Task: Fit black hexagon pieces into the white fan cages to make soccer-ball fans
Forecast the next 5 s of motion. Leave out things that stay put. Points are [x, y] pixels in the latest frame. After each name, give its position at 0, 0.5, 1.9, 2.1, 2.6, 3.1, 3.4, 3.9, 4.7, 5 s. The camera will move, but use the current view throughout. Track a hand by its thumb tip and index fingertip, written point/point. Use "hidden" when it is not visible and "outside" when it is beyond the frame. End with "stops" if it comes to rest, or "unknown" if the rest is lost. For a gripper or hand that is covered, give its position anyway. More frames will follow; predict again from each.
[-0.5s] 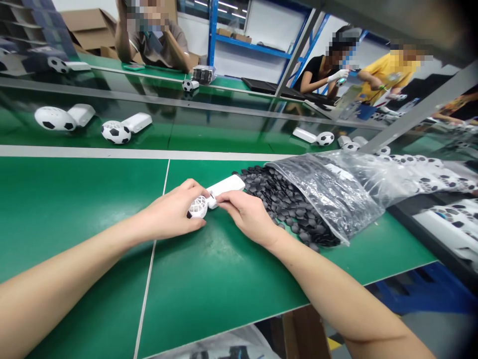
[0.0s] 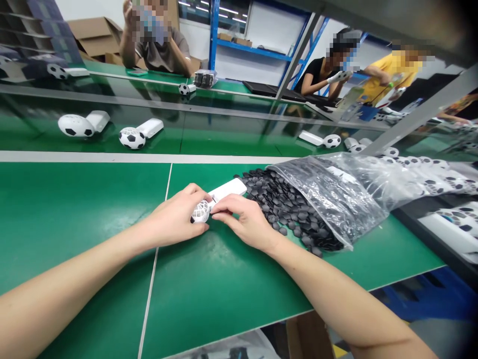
white soccer-ball handheld fan: [215, 200] [215, 202] [204, 98] [244, 130] stops
white soccer-ball handheld fan: [83, 124] [83, 124] [83, 124] [83, 124] [165, 124] [219, 193] [230, 200] [224, 203] [218, 203] [219, 203]
black hexagon piece: hidden hidden hidden hidden hidden hidden hidden [234, 192] [218, 207] [218, 210]
left hand: [208, 223]/[211, 205] [213, 222]/[212, 206] [202, 136]/[195, 127] [183, 116]/[177, 116] [155, 146]/[150, 141] [194, 213]/[191, 191] [212, 206]/[194, 190] [220, 215]/[218, 183] [223, 216]/[219, 185] [222, 215]/[220, 187]
right hand: [215, 215]/[210, 216] [212, 216]/[207, 220] [239, 203]/[241, 191] [246, 201]/[246, 194] [249, 194]/[248, 194] [243, 194]/[243, 197] [243, 191]/[242, 193] [236, 191]/[233, 193] [219, 210]/[213, 202] [220, 211]/[217, 190]

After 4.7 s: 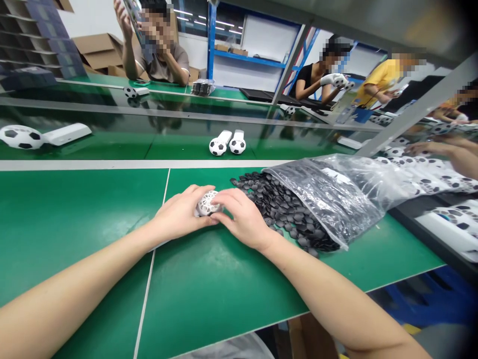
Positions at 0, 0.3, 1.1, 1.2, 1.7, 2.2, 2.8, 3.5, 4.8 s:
black hexagon piece: [213, 210] [213, 213] [199, 213] [199, 214] [197, 210] [196, 210] hidden hidden hidden
black hexagon piece: hidden hidden hidden hidden [225, 196] [213, 212] [210, 214] [198, 217] hidden
left hand: [219, 219]/[215, 189] [217, 218]/[216, 190] [192, 209]/[216, 191] [191, 208]/[215, 190] [197, 210]/[216, 191] [219, 219]/[214, 193] [217, 221]/[211, 194] [209, 224]/[219, 199] [217, 223]/[219, 196]
right hand: [214, 213]/[209, 206] [215, 214]/[212, 194] [236, 201]/[236, 202] [236, 198]/[235, 200] [228, 200]/[224, 198] [216, 212]/[217, 210] [240, 181]/[240, 177] [239, 192]/[237, 194] [220, 212]/[217, 214]

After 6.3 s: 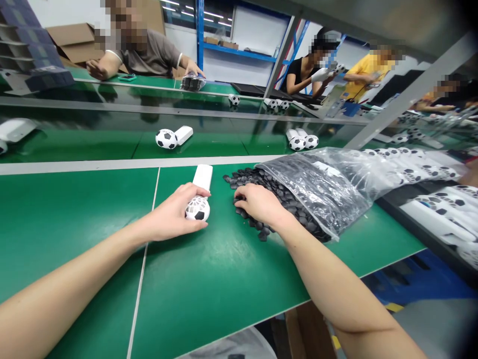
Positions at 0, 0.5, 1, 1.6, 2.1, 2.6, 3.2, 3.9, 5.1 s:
white soccer-ball handheld fan: [199, 197] [197, 198] [201, 208] [200, 206] [201, 209] [199, 209] [205, 208] [188, 129] [248, 127]
black hexagon piece: [199, 215] [181, 213] hidden hidden hidden hidden hidden hidden hidden
black hexagon piece: hidden [220, 199] [203, 220] [203, 218] [203, 218] [202, 217] [202, 218] hidden hidden
left hand: [208, 222]/[209, 199] [190, 220]/[204, 198] [206, 228]/[211, 204] [205, 221]/[211, 203] [204, 221]/[210, 206] [204, 221]/[209, 206] [200, 227]/[207, 203] [193, 149]/[184, 130] [227, 188]/[217, 197]
right hand: [239, 203]/[236, 202] [223, 201]/[220, 201] [205, 220]/[206, 223] [204, 219]/[209, 218] [201, 216]/[213, 212] [201, 217]/[214, 212] [209, 205]/[214, 203] [213, 208]/[212, 198] [232, 190]/[230, 188]

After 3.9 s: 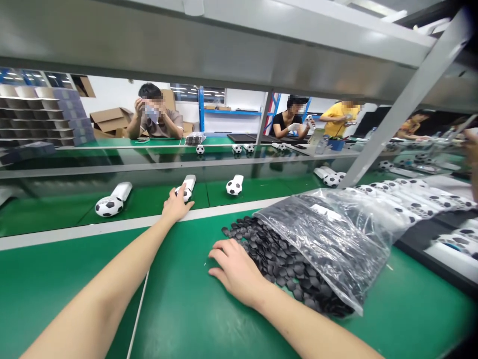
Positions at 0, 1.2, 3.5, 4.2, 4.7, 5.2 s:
white soccer-ball handheld fan: [187, 188] [234, 194] stops
white soccer-ball handheld fan: hidden outside hidden [188, 272] [185, 270] [189, 272]
left hand: [193, 202]/[185, 186] [225, 246]/[217, 256] unknown
right hand: [211, 273]/[210, 260] [231, 248]/[228, 245] [226, 255]/[218, 256] [214, 266]/[211, 268] [207, 272]/[209, 264] [210, 264]/[207, 247]

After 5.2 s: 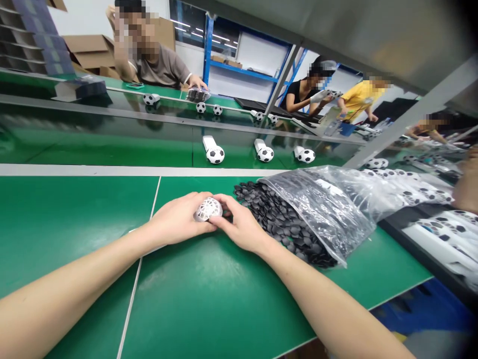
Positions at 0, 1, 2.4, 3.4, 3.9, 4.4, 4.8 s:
white soccer-ball handheld fan: [205, 210] [198, 212] [193, 214] [200, 210] [201, 211] [205, 209] [196, 194]
black hexagon piece: [211, 220] [193, 219] hidden hidden hidden hidden hidden
black hexagon piece: hidden [221, 212] [207, 222] [191, 222] hidden hidden hidden
black hexagon piece: hidden hidden hidden [216, 215] [208, 226] [209, 226] [189, 204]
left hand: [217, 226]/[216, 200] [189, 222]/[213, 197] [213, 229]/[211, 203] [203, 233]/[218, 207] [214, 235]/[224, 212] [212, 234]/[223, 209] [201, 212]/[204, 192]
right hand: [216, 214]/[213, 198] [225, 213]/[219, 213] [218, 209]/[220, 207] [221, 216]/[215, 217] [212, 226]/[210, 227] [207, 228]/[219, 218] [240, 204]/[239, 205]

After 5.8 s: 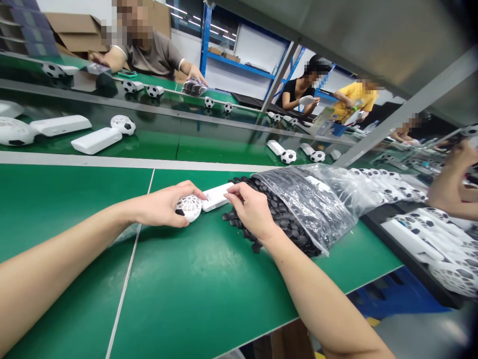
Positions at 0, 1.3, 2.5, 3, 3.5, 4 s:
white soccer-ball handheld fan: [202, 202] [201, 201] [202, 202] [203, 148] [214, 140] [214, 140]
white soccer-ball handheld fan: [39, 129] [39, 129] [39, 129] [39, 129] [143, 134] [163, 177]
left hand: [186, 220]/[205, 201] [195, 223]/[202, 203] [197, 219]/[201, 205] [198, 162]/[194, 153] [154, 139]/[145, 134] [156, 195]/[171, 172]
right hand: [226, 194]/[224, 192] [203, 216]/[199, 218] [198, 215]/[201, 215] [229, 195]/[230, 184] [240, 196]/[235, 195] [224, 216]/[226, 213]

